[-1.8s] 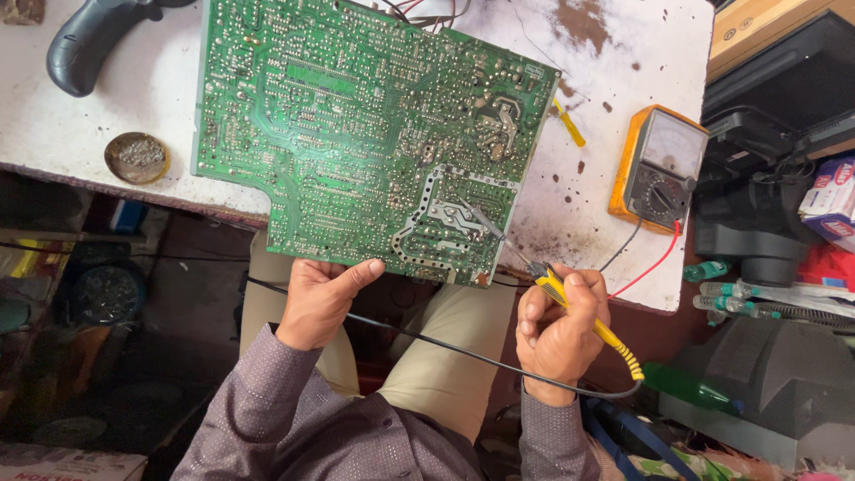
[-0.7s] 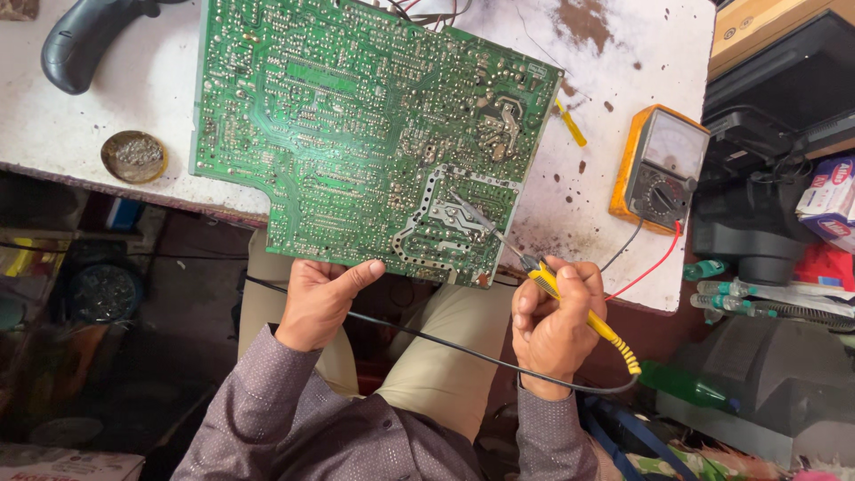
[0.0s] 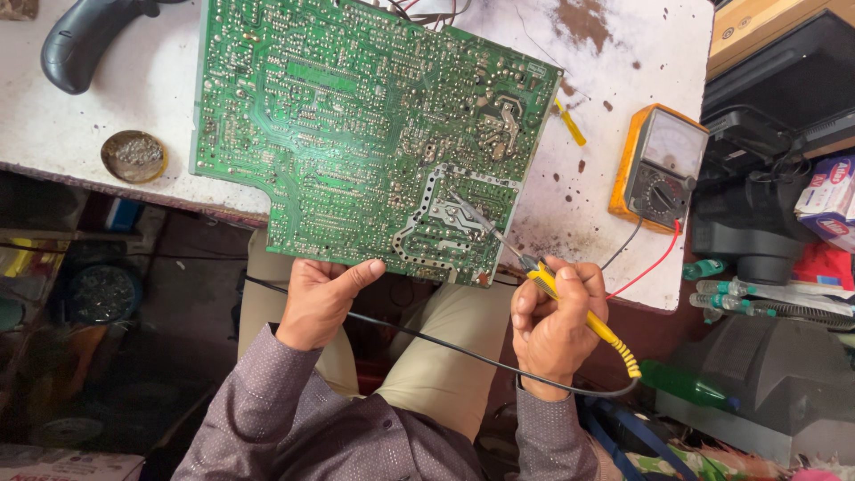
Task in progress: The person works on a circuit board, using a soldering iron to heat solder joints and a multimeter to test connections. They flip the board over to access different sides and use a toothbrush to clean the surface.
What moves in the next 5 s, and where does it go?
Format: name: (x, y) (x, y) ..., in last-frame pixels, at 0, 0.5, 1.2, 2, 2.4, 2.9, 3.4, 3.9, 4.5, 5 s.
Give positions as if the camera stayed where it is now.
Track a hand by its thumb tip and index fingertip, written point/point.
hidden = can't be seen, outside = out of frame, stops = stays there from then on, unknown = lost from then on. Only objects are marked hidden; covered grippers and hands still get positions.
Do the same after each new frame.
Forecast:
yellow soldering iron: (549, 285) (584, 319) (534, 313) (505, 307) (501, 309) (497, 310) (538, 320) (579, 327) (108, 243) outside
left hand: (377, 267)/(373, 238) (376, 268)/(372, 238) (378, 266)/(374, 241) (381, 268)/(378, 241) (380, 269)/(379, 244) (381, 269)/(379, 245) (367, 262)/(362, 235) (316, 259)/(319, 246) (146, 250)/(145, 244) outside
right hand: (571, 270)/(554, 266) (603, 311)/(584, 315) (542, 303)/(540, 289) (509, 297)/(515, 283) (505, 298)/(510, 284) (499, 297)/(505, 283) (554, 316)/(555, 303) (595, 326)/(572, 322) (349, 480)/(333, 366) outside/(569, 386)

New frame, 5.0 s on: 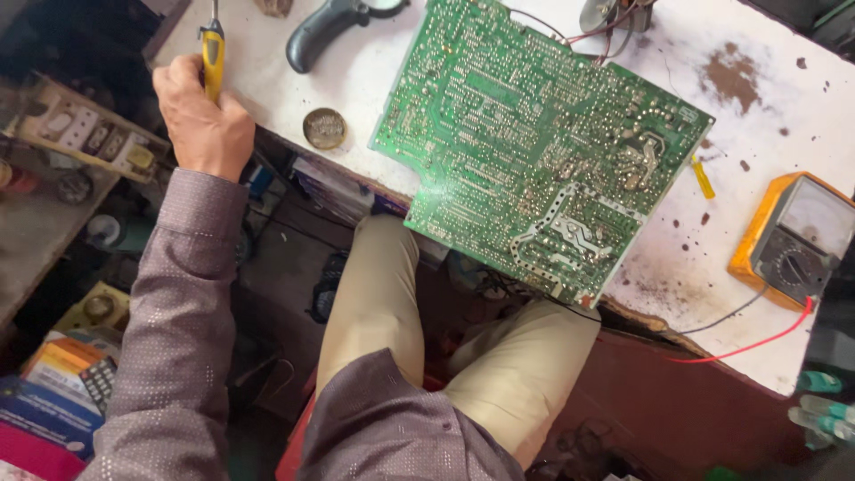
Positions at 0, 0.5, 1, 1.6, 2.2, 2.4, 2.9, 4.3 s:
large green and brown circuit board: (534, 154) (534, 154) (533, 152) (518, 148) (552, 137) (534, 132) (575, 237) (553, 251)
yellow soldering iron: (212, 56) (227, 39) (243, 53) stops
small yellow screwdriver: (701, 176) (701, 176) (701, 176) (701, 176) (733, 176) (736, 241) (737, 309) (696, 343)
left hand: (218, 84)/(203, 52) (220, 66)/(205, 11) (404, 150)/(365, 101) (417, 125)/(406, 98) (591, 23)/(580, 2) (748, 123)/(811, 77) (683, 381)/(703, 340) (453, 320)/(412, 252)
right hand: outside/(702, 394) (730, 446)/(762, 388) (759, 394)/(786, 366) (700, 189)/(721, 172) (722, 189)/(728, 177) (762, 223)/(749, 204) (732, 321)/(717, 317) (691, 355)/(691, 347)

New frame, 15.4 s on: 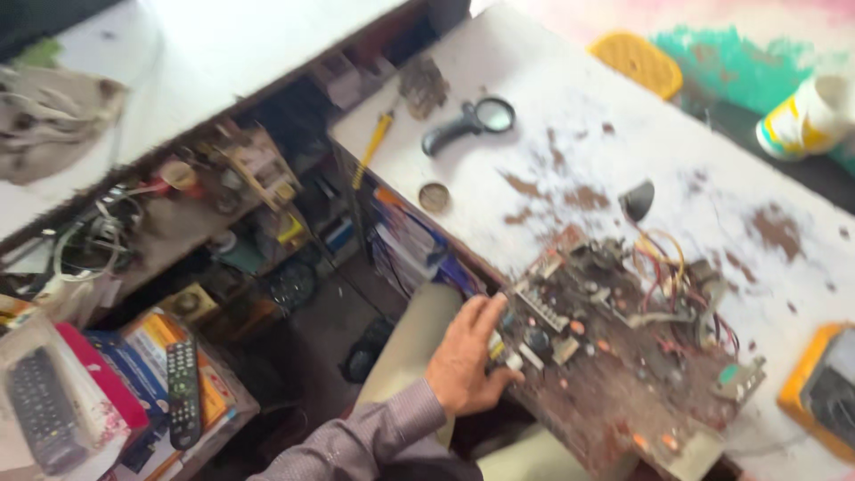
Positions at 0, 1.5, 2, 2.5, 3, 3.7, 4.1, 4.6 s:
large green and brown circuit board: (617, 341) (598, 232) (607, 238) (605, 249) stops
small yellow screwdriver: hidden (488, 207) (619, 358) (661, 364) (654, 351) stops
left hand: (516, 379)/(498, 300) (541, 331)/(552, 302) (537, 324)/(542, 336) (529, 322)/(529, 353) (526, 324)/(520, 356) (527, 324)/(523, 349) (528, 324)/(521, 353) (490, 304)/(487, 320)
right hand: (805, 375)/(801, 372) (470, 204)/(492, 191) (660, 339)/(613, 330) (689, 381)/(680, 368) (666, 369)/(669, 353) (660, 365)/(668, 352) (648, 362)/(662, 348) (653, 364)/(664, 356)

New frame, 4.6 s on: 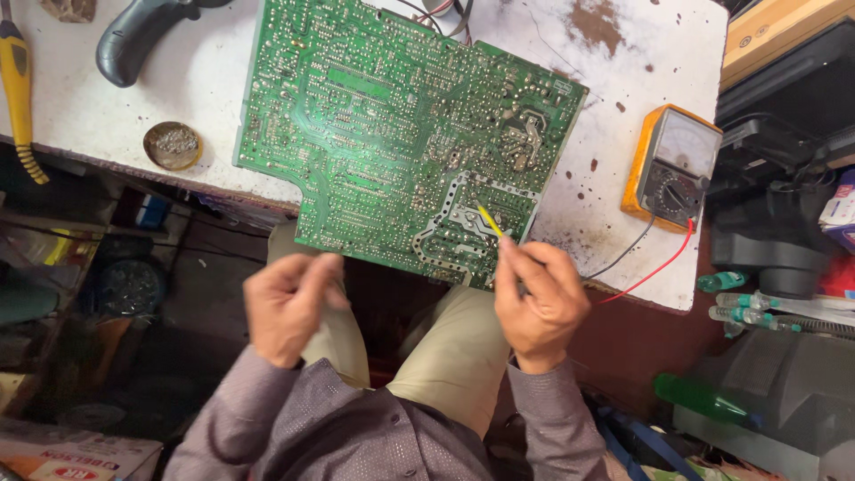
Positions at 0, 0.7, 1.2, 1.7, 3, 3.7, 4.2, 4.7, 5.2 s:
large green and brown circuit board: (407, 147) (407, 147) (407, 147) (407, 147) (389, 147) (390, 149) (387, 143) (393, 144) (395, 145)
yellow soldering iron: (15, 69) (10, 74) (405, 264) hidden (635, 323) (633, 316) (651, 341) (548, 327) (537, 312)
small yellow screwdriver: (501, 234) (611, 108) (620, 113) stops
left hand: (324, 254)/(333, 269) (34, 105)/(14, 118) (379, 346)/(364, 335) (375, 291)/(339, 262) (347, 271)/(354, 278) (346, 272)/(354, 279) (356, 268)/(360, 281) (362, 265)/(372, 276) (363, 264)/(373, 275)
right hand: (508, 246)/(516, 236) (598, 100)/(613, 91) (389, 290)/(385, 266) (744, 336)/(736, 296) (638, 311)/(633, 313) (641, 304)/(632, 311) (667, 335)/(675, 315) (549, 322)/(560, 314) (536, 306)/(546, 297)

